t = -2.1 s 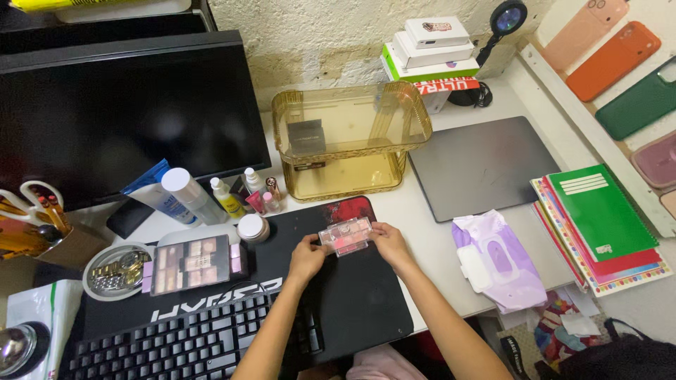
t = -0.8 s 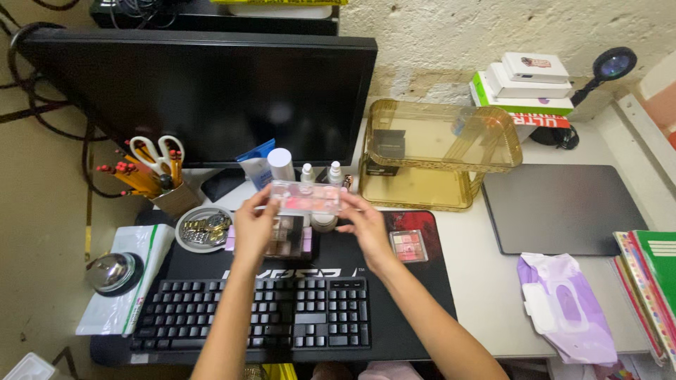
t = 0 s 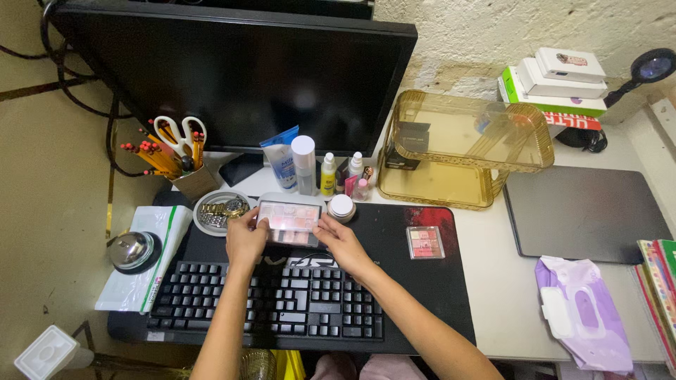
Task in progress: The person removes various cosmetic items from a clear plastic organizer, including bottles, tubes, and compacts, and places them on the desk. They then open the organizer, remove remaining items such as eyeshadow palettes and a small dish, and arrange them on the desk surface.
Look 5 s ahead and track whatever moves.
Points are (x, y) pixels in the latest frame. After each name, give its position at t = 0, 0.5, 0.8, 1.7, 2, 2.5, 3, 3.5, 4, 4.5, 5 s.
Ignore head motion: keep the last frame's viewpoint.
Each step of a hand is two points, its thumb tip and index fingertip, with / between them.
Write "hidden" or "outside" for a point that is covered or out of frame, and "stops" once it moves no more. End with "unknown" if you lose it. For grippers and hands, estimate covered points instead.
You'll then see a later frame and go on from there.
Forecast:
small square pink eyeshadow palette: (425, 242) (425, 242) (425, 242) (425, 242) (426, 243) (417, 243) (416, 237) (410, 212) (368, 184) (299, 194) (294, 213)
left hand: (265, 220)/(258, 208) (266, 222)/(260, 211) (264, 215)/(254, 205) (391, 221)/(388, 212) (406, 242)/(401, 230) (408, 256)/(396, 245) (406, 248)/(398, 239) (397, 223)/(389, 215) (348, 195)/(345, 188) (273, 195)/(276, 195) (270, 215)/(268, 213)
right hand: (315, 230)/(322, 214) (319, 237)/(322, 218) (324, 237)/(323, 219) (419, 230)/(410, 224) (442, 239)/(433, 233) (427, 255)/(431, 244) (427, 246)/(427, 238) (428, 215)/(425, 214) (395, 191)/(386, 186) (328, 214)/(318, 195) (319, 243)/(310, 216)

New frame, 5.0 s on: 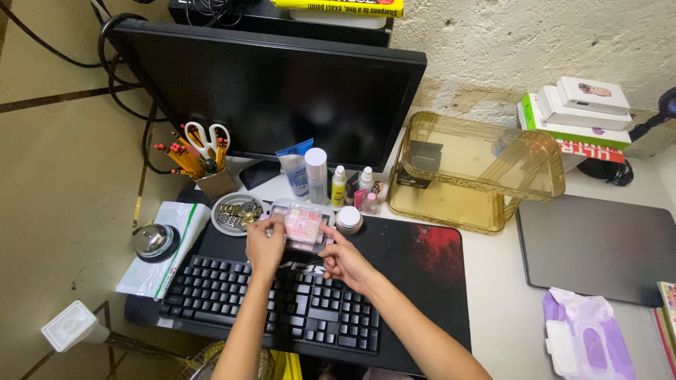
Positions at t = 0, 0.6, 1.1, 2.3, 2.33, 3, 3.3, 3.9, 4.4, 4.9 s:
small black box: (421, 161) (421, 161) (421, 161) (421, 161) (421, 161) (421, 161) (421, 161) (421, 161) (420, 171) (429, 180)
left hand: (281, 222)/(280, 220) (274, 224)/(265, 217) (274, 226)/(267, 220) (278, 233)/(264, 216) (277, 231)/(265, 214) (363, 207)/(358, 195) (406, 211)/(407, 205) (421, 199)/(407, 182) (417, 190)/(395, 171) (421, 195)/(410, 178)
right hand: (324, 253)/(318, 227) (327, 258)/(335, 231) (321, 263)/(329, 232) (321, 265)/(337, 229) (322, 264)/(337, 229) (387, 241)/(379, 231) (428, 238)/(420, 230) (455, 221)/(451, 211) (429, 195)/(442, 172) (428, 199)/(437, 179)

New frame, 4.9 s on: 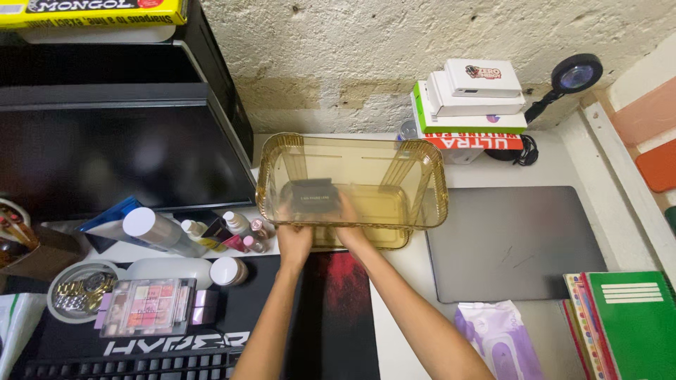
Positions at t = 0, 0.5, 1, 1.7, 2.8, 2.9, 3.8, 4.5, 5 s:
small black box: (314, 198) (325, 231) (325, 253) (304, 292) (308, 281) (308, 281) (271, 299) (232, 306) (221, 302)
left hand: (311, 214)/(296, 195) (316, 246)/(303, 232) (314, 269)/(296, 238) (296, 293)/(280, 285) (295, 279)/(288, 264) (294, 279)/(288, 264) (257, 300)/(241, 279) (219, 321)/(194, 293) (264, 336)/(259, 310)
right hand: (326, 212)/(332, 187) (339, 242)/(346, 213) (334, 256)/(345, 224) (313, 299)/(329, 264) (323, 273)/(326, 260) (322, 274)/(323, 264) (291, 285)/(293, 276) (258, 290)/(259, 278) (329, 294)/(329, 279)

